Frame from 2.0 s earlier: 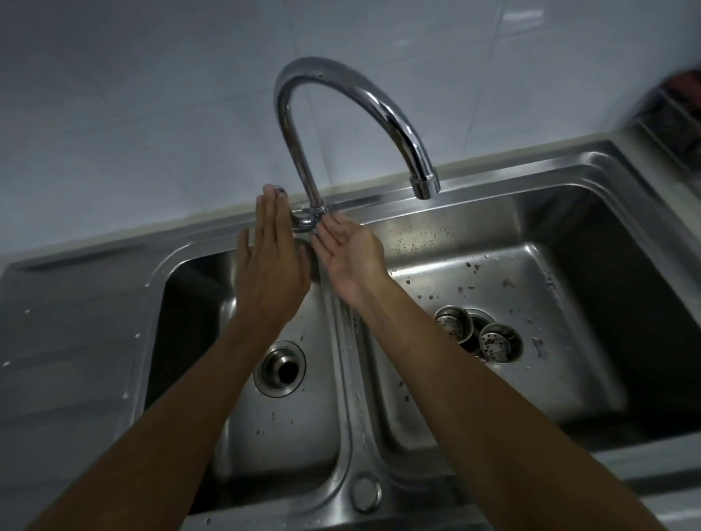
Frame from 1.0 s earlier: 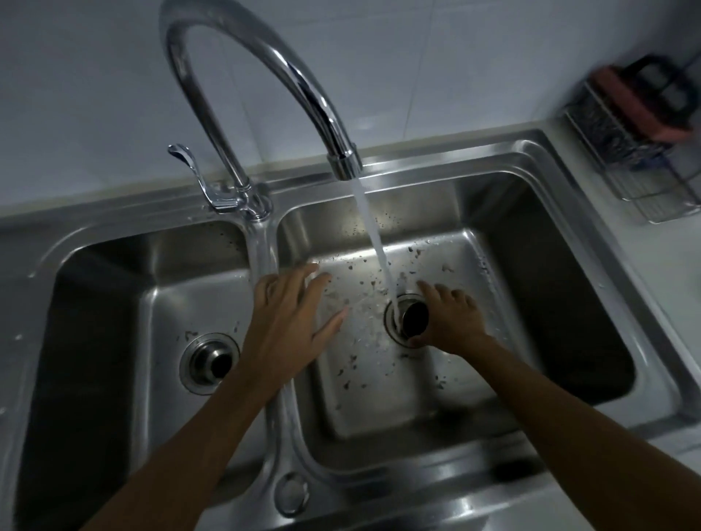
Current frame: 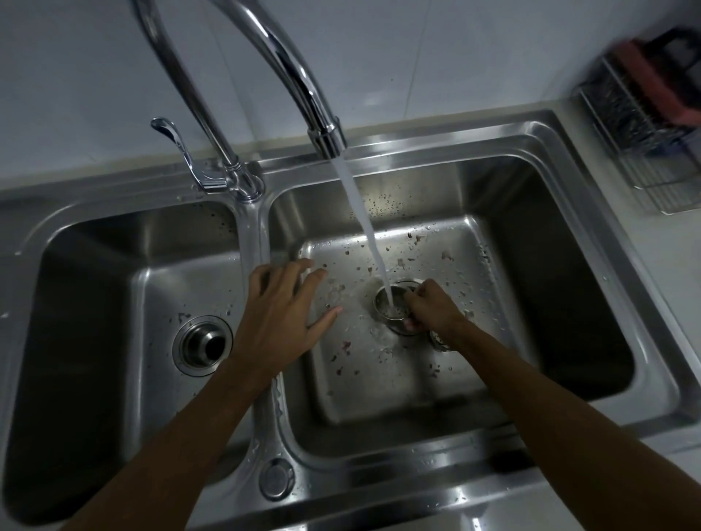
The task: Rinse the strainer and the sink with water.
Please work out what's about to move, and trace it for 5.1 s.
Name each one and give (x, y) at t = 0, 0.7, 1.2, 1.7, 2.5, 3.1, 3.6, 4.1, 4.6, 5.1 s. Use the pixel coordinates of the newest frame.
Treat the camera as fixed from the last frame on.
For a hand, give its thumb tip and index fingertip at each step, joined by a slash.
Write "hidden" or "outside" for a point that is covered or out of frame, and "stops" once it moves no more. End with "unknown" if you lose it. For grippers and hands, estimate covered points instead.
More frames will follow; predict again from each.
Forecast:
round metal sink strainer: (395, 303) (391, 314) (397, 301) (399, 305) (384, 308) (382, 371) (362, 383) (377, 380) stops
round metal sink strainer: (441, 338) (441, 338) (441, 338) (441, 338) (441, 338) (441, 338) (441, 338) (435, 326) (384, 301) (395, 295)
left hand: (334, 308)/(315, 271) (356, 331)/(338, 272) (333, 308)/(290, 254) (336, 307)/(298, 252) (332, 304)/(300, 254) stops
right hand: (405, 295)/(410, 295) (374, 337)/(393, 299) (383, 320)/(406, 282) (378, 311)/(393, 301) (372, 325)/(393, 296) (386, 386)/(393, 352) (374, 408)/(356, 355) (447, 358)/(443, 299) (380, 321)/(402, 289) (409, 287)/(386, 299)

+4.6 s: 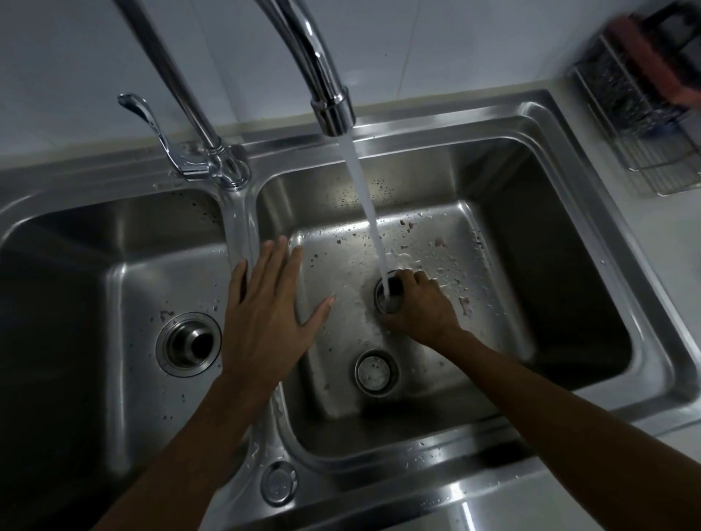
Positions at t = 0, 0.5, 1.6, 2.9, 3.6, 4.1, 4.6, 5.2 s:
chrome faucet lever: (158, 132) (158, 132) (158, 132) (158, 132) (158, 132) (150, 121) (163, 141) (167, 146)
round metal sink strainer: (391, 293) (402, 288) (400, 291) (435, 345) hidden hidden hidden (435, 348)
left hand: (326, 296)/(288, 245) (325, 295)/(290, 246) (326, 295)/(290, 246) (325, 294)/(290, 247) (239, 232)/(200, 186) (142, 105)/(131, 93) (149, 138)/(152, 129) (389, 289)/(349, 238)
right hand: (376, 311)/(397, 278) (405, 276)/(382, 289) (380, 302)/(401, 285) (440, 365)/(441, 317) (243, 227)/(234, 194) (216, 183)/(209, 161) (216, 189)/(209, 159) (423, 273)/(419, 224)

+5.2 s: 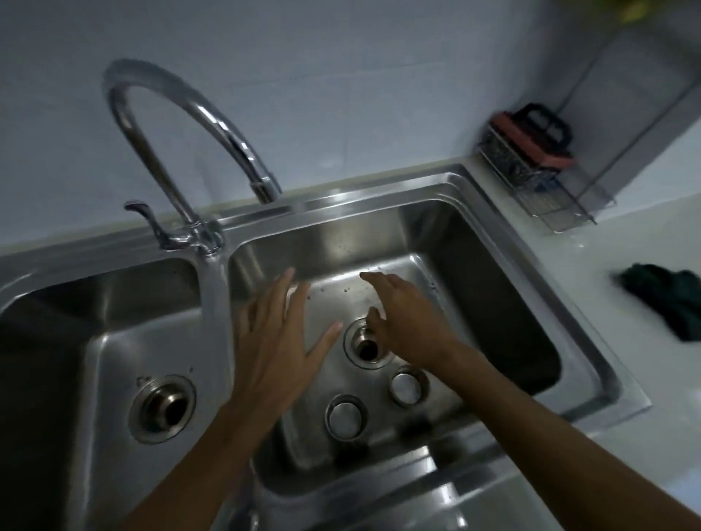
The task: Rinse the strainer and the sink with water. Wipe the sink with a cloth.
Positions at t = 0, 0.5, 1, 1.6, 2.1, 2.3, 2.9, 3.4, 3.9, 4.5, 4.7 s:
round metal sink strainer: (346, 418) (346, 418) (346, 418) (346, 418) (346, 418) (346, 418) (346, 418) (346, 418) (346, 418) (346, 418) (307, 384)
dark green cloth: (666, 296) outside (687, 287) (313, 372) (276, 354) (278, 308) (327, 291) (437, 331) (418, 396) (292, 439) (282, 422)
left hand: (337, 322)/(304, 285) (640, 344)/(593, 297) (618, 348)/(576, 298) (288, 337)/(261, 305) (288, 332)/(262, 300) (283, 331)/(257, 300) stops
right hand: (369, 309)/(362, 269) (676, 313)/(689, 264) (677, 316)/(672, 276) (325, 376)/(305, 352) (283, 364)/(280, 357) (289, 318)/(282, 299) (329, 312)/(319, 290) (461, 363)/(441, 323) (433, 401)/(433, 398) (299, 451)/(302, 454) (298, 423)/(298, 429)

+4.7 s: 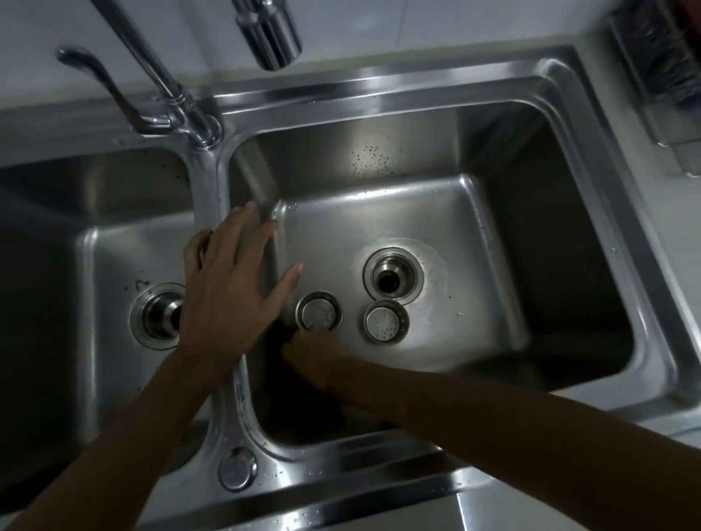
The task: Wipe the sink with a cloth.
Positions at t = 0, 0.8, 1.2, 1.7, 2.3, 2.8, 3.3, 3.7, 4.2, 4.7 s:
round metal sink strainer: (384, 322) (435, 289) (394, 233) stops
dark green cloth: (287, 357) (464, 326) (466, 267) (363, 369) (363, 343) (412, 362) (297, 518) (197, 256) (78, 519) (50, 419)
left hand: (292, 260)/(264, 220) (292, 260)/(264, 223) (293, 262)/(265, 224) (295, 263)/(265, 222) (295, 264)/(265, 222) (295, 265)/(266, 223) (225, 342)/(194, 297) (131, 463)/(92, 396) outside outside
right hand: (305, 353)/(304, 358) (469, 330)/(454, 312) (483, 274)/(480, 243) (392, 360)/(364, 352) (389, 344)/(371, 327) (427, 362)/(400, 340) (325, 511)/(285, 498) (219, 279)/(193, 238) outside/(67, 505) (53, 437)/(56, 412)

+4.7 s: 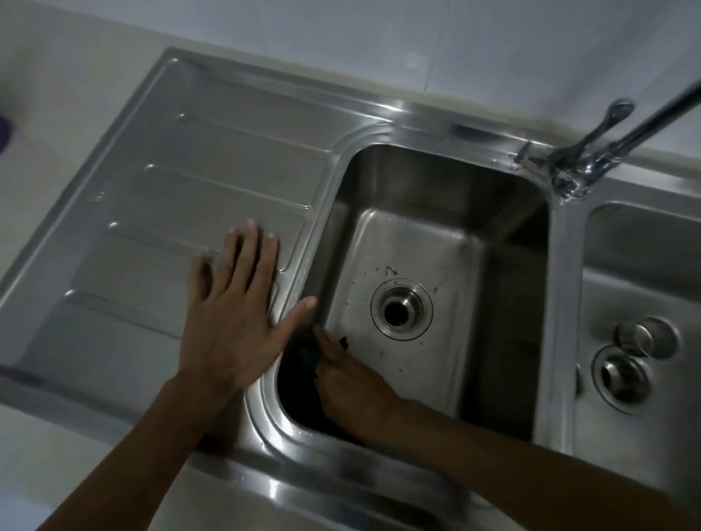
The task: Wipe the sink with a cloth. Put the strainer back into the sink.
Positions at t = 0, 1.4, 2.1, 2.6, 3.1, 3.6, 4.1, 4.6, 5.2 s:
dark green cloth: (312, 356) (410, 319) (425, 314) (389, 334) (447, 451) outside outside outside hidden
left hand: (305, 298)/(266, 239) (304, 300)/(268, 233) (304, 299)/(268, 234) (304, 298)/(268, 234) (395, 385)/(355, 308) outside/(699, 423) outside outside (658, 365)/(663, 308)
right hand: (317, 375)/(311, 351) (405, 350)/(407, 309) (416, 334)/(433, 297) (400, 342)/(395, 312) (413, 425)/(449, 442) outside outside outside (663, 368)/(693, 329)

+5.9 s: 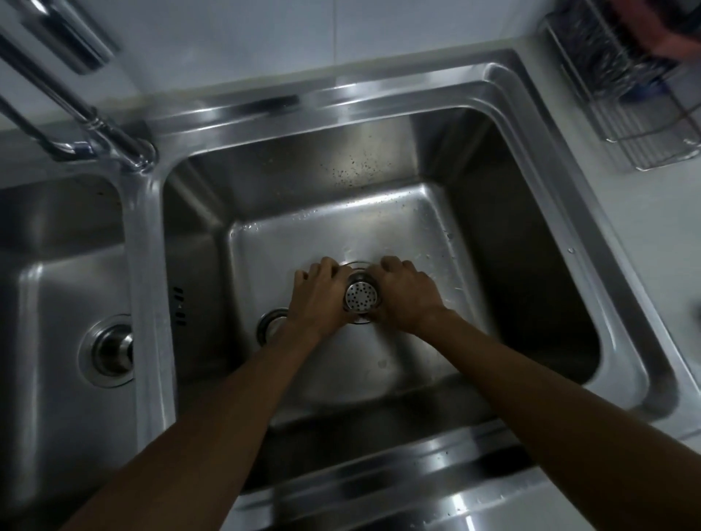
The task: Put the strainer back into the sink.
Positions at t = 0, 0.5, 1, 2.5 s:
round metal sink strainer: (274, 327) (290, 334) (287, 333) (104, 358)
left hand: (368, 312)/(351, 270) (311, 340)/(293, 281) (281, 353)/(270, 308) (109, 378)/(82, 326)
right hand: (362, 313)/(372, 272) (335, 351)/(331, 279) (285, 359)/(289, 308) (99, 387)/(92, 328)

